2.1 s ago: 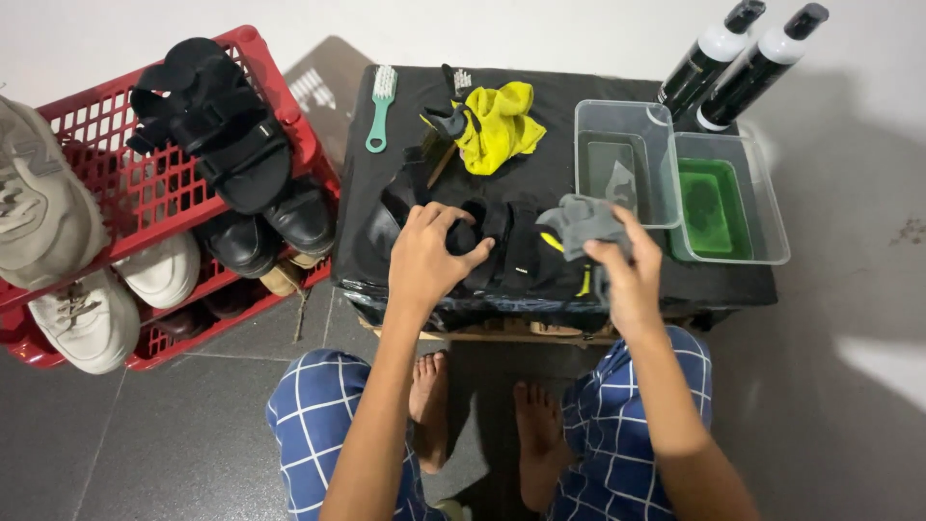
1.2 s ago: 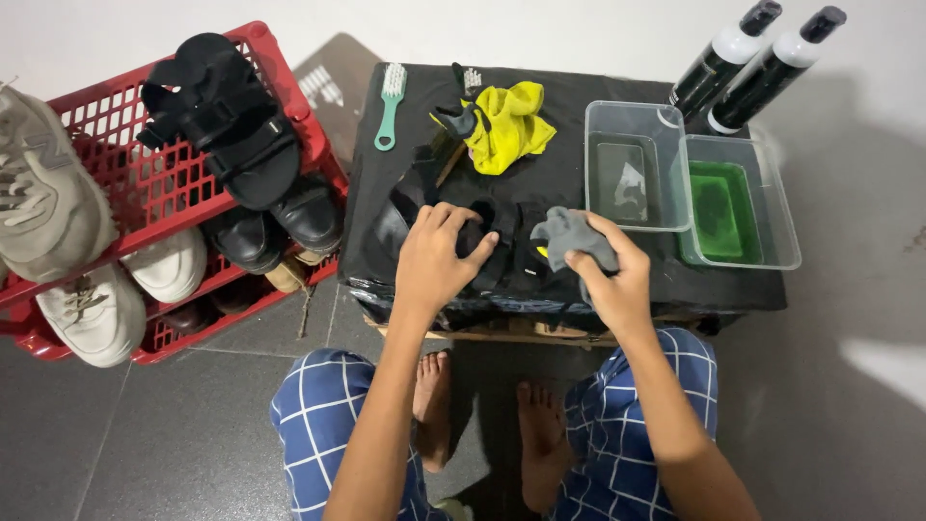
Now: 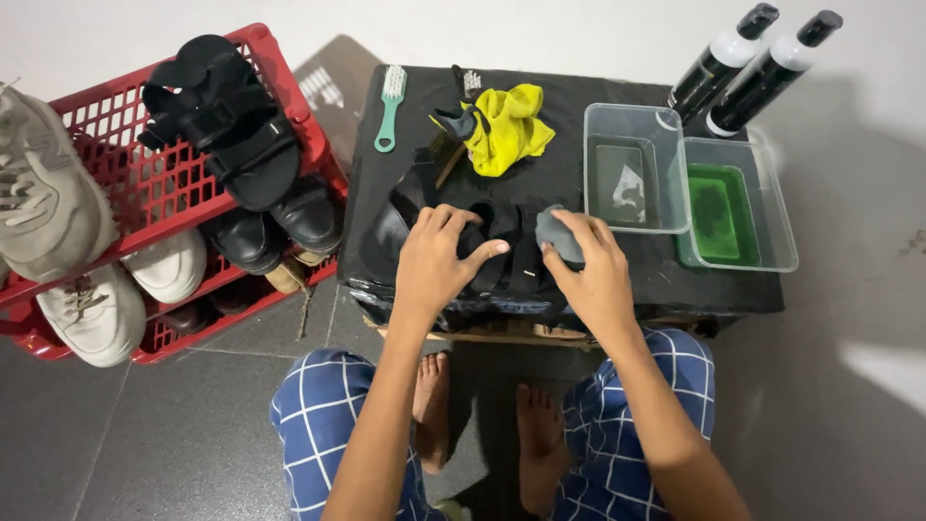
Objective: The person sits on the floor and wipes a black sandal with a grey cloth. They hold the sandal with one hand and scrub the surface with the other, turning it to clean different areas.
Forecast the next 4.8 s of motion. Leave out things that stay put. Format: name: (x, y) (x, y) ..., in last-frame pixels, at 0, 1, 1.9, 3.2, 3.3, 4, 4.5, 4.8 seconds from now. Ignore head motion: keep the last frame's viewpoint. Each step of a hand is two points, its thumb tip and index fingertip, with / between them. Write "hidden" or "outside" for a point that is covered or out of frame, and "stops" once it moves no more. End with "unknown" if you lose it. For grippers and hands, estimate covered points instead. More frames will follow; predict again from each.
grey cloth with yellow trim: (557, 234) (554, 240) (555, 237) (542, 234) (545, 216) (526, 238) (504, 243) (510, 235)
black strapped sandal: (495, 242) (496, 240) (497, 243) (489, 249) (488, 246) (482, 248) (466, 250) (462, 250)
left hand: (504, 251)/(477, 227) (498, 246)/(476, 227) (497, 248)/(476, 231) (491, 241)/(478, 231) (475, 224)/(476, 233) (469, 218)/(475, 235) (440, 200)/(461, 223) (416, 200)/(448, 213)
right hand: (548, 244)/(555, 210) (550, 249)/(551, 216) (554, 247)/(554, 218) (535, 261)/(544, 203) (525, 246)/(551, 187) (526, 263)/(523, 210) (503, 267)/(493, 230) (510, 252)/(502, 212)

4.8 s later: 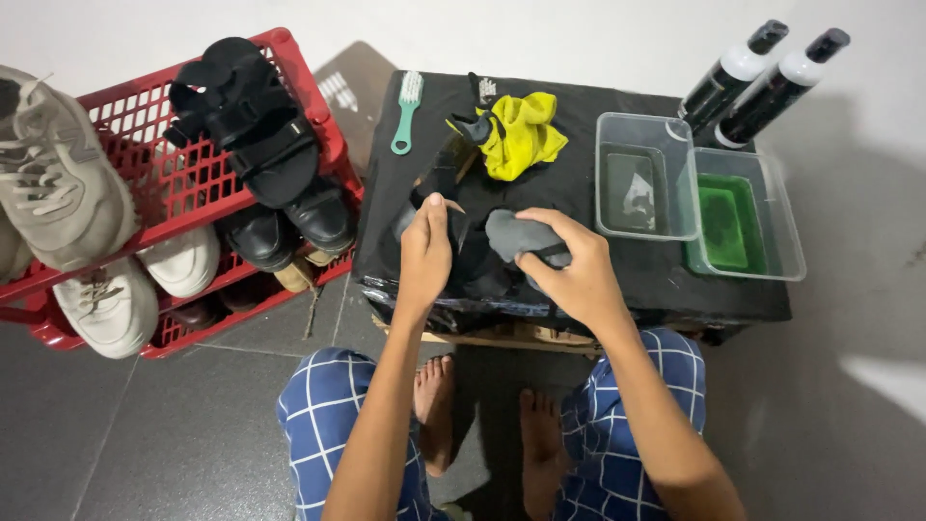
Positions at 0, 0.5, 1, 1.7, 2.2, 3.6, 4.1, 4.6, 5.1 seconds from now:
grey cloth with yellow trim: (524, 239) (483, 258) (498, 230) (509, 177) (481, 245) (531, 193) (577, 205) (559, 217) (532, 242)
black strapped sandal: (475, 252) (467, 246) (468, 252) (475, 246) (469, 247) (484, 250) (502, 241) stops
left hand: (432, 201)/(462, 215) (426, 198)/(458, 213) (428, 197)/(456, 213) (429, 199)/(457, 214) (423, 195)/(455, 211) (443, 203)/(469, 215) (519, 238)/(490, 234) (515, 248)/(501, 245) (507, 241)/(493, 245)
right hand: (523, 255)/(517, 216) (471, 269)/(466, 241) (497, 251)/(491, 210) (494, 206)/(505, 157) (475, 272)/(465, 206) (528, 198)/(541, 172) (564, 211)/(586, 174) (551, 223)/(565, 190) (534, 259)/(536, 236)

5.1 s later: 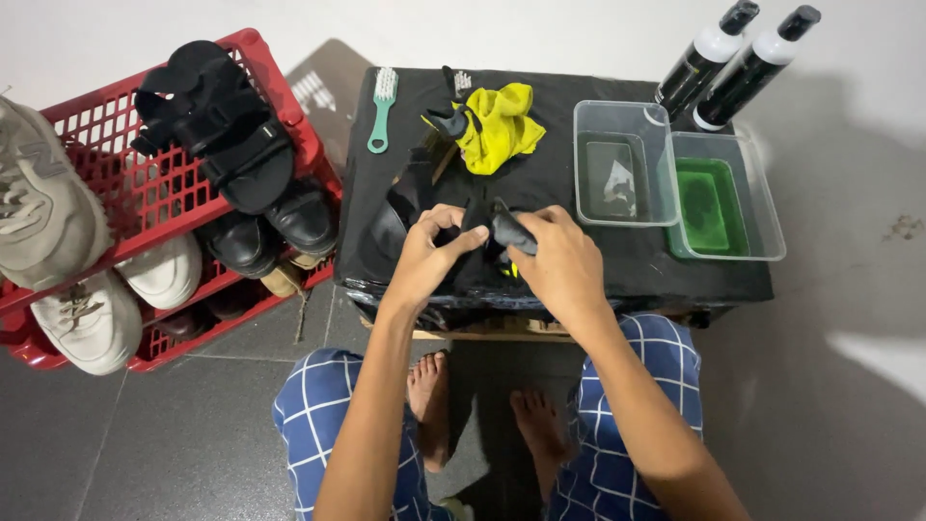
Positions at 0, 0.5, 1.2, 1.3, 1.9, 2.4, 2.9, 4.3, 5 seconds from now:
grey cloth with yellow trim: (511, 233) (505, 251) (506, 246) (507, 249) (555, 221) (564, 219) (553, 241) (561, 241) (564, 274)
left hand: (485, 234)/(472, 238) (487, 229)/(473, 237) (483, 222)/(468, 234) (481, 219)/(467, 234) (482, 219)/(465, 227) (528, 256)/(500, 237) (519, 246)/(500, 252) (511, 245)/(502, 253) (509, 248)/(502, 248)
right hand: (513, 250)/(515, 227) (493, 288)/(495, 209) (495, 268)/(491, 244) (501, 265)/(492, 247) (557, 222)/(559, 203) (540, 215)/(574, 201) (550, 230)/(545, 208) (552, 224)/(542, 197) (551, 260)/(533, 243)

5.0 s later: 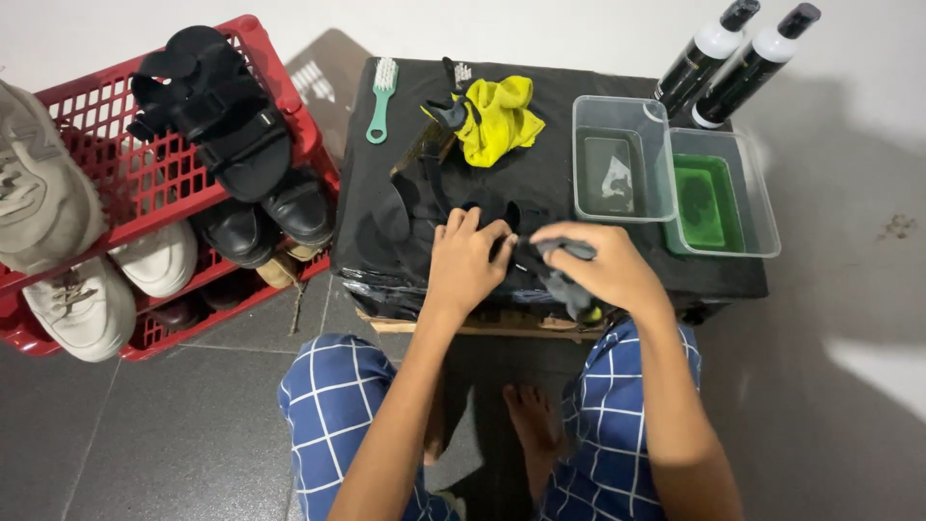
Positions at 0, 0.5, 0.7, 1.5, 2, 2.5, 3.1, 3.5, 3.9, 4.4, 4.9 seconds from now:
grey cloth with yellow trim: (566, 269) (536, 253) (555, 273) (530, 247) (526, 194) (518, 222) (542, 200) (534, 210) (538, 257) (538, 224) (551, 218)
left hand: (510, 243)/(502, 243) (492, 223)/(502, 201) (493, 226)/(495, 198) (495, 220)/(498, 195) (491, 215)/(500, 205) (477, 215)/(488, 203) (468, 199)/(457, 189) (498, 204)/(485, 209) (488, 199)/(488, 213) stops
right hand: (553, 256)/(535, 238) (520, 254)/(510, 226) (539, 267)/(522, 244) (520, 250)/(522, 233) (515, 215)/(531, 159) (519, 249)/(516, 204) (540, 223)/(538, 174) (539, 235)/(524, 184) (553, 273)/(521, 245) (548, 245)/(525, 201) (557, 231)/(536, 189)

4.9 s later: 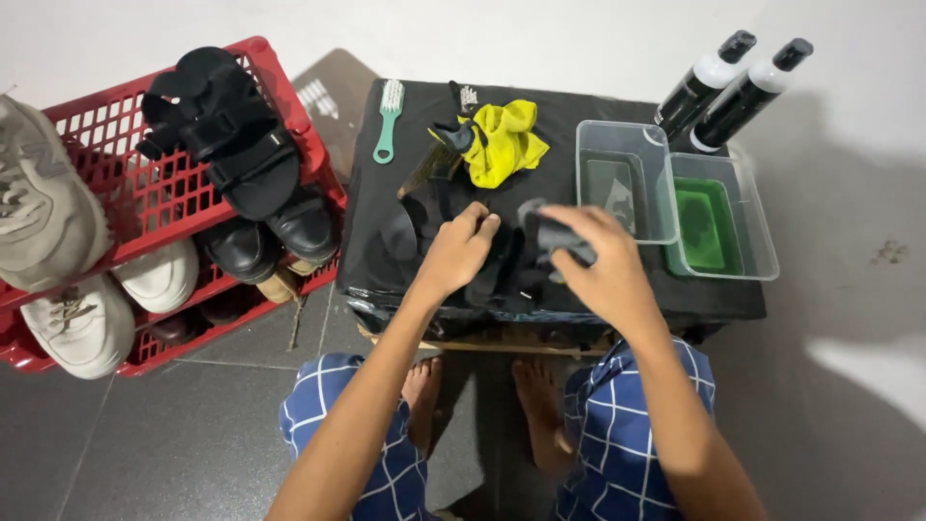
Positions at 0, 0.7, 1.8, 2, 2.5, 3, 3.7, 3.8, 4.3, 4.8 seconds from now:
grey cloth with yellow trim: (554, 239) (537, 247) (523, 239) (524, 244) (575, 217) (536, 245) (530, 213) (525, 216) (504, 243) (531, 248)
left hand: (491, 219)/(494, 230) (482, 217)/(484, 222) (474, 212)/(480, 219) (472, 211)/(479, 217) (480, 206)/(484, 214) (481, 208)/(489, 215) (477, 209)/(487, 212) (477, 197)/(485, 206) (459, 185)/(481, 210) (460, 187)/(476, 212)
right hand: (560, 251)/(539, 211) (547, 263)/(527, 225) (531, 261)/(517, 215) (528, 266)/(515, 228) (590, 231)/(597, 185) (535, 252)/(515, 216) (499, 257)/(556, 153) (517, 244)/(538, 157) (513, 254)/(489, 218) (545, 265)/(528, 227)

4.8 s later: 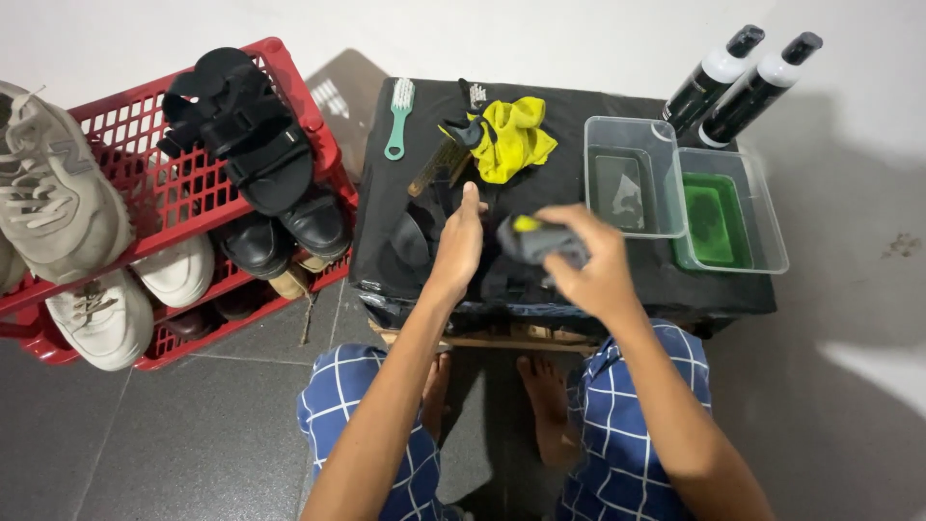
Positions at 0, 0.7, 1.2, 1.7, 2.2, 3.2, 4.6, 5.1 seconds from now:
grey cloth with yellow trim: (538, 242) (509, 274) (542, 200) (510, 281) (540, 203) (566, 200) (540, 219) (549, 208)
left hand: (468, 182)/(484, 207) (453, 173)/(488, 203) (457, 177)/(486, 205) (455, 175)/(488, 206) (450, 178)/(488, 205) (493, 205)/(494, 222) (479, 226)/(478, 221) (478, 210)/(477, 203)
right hand: (552, 258)/(536, 220) (522, 281)/(496, 260) (547, 223)/(549, 172) (522, 292)/(503, 262) (539, 221)/(549, 166) (564, 217)/(581, 169) (555, 226)/(544, 196) (560, 208)/(581, 158)

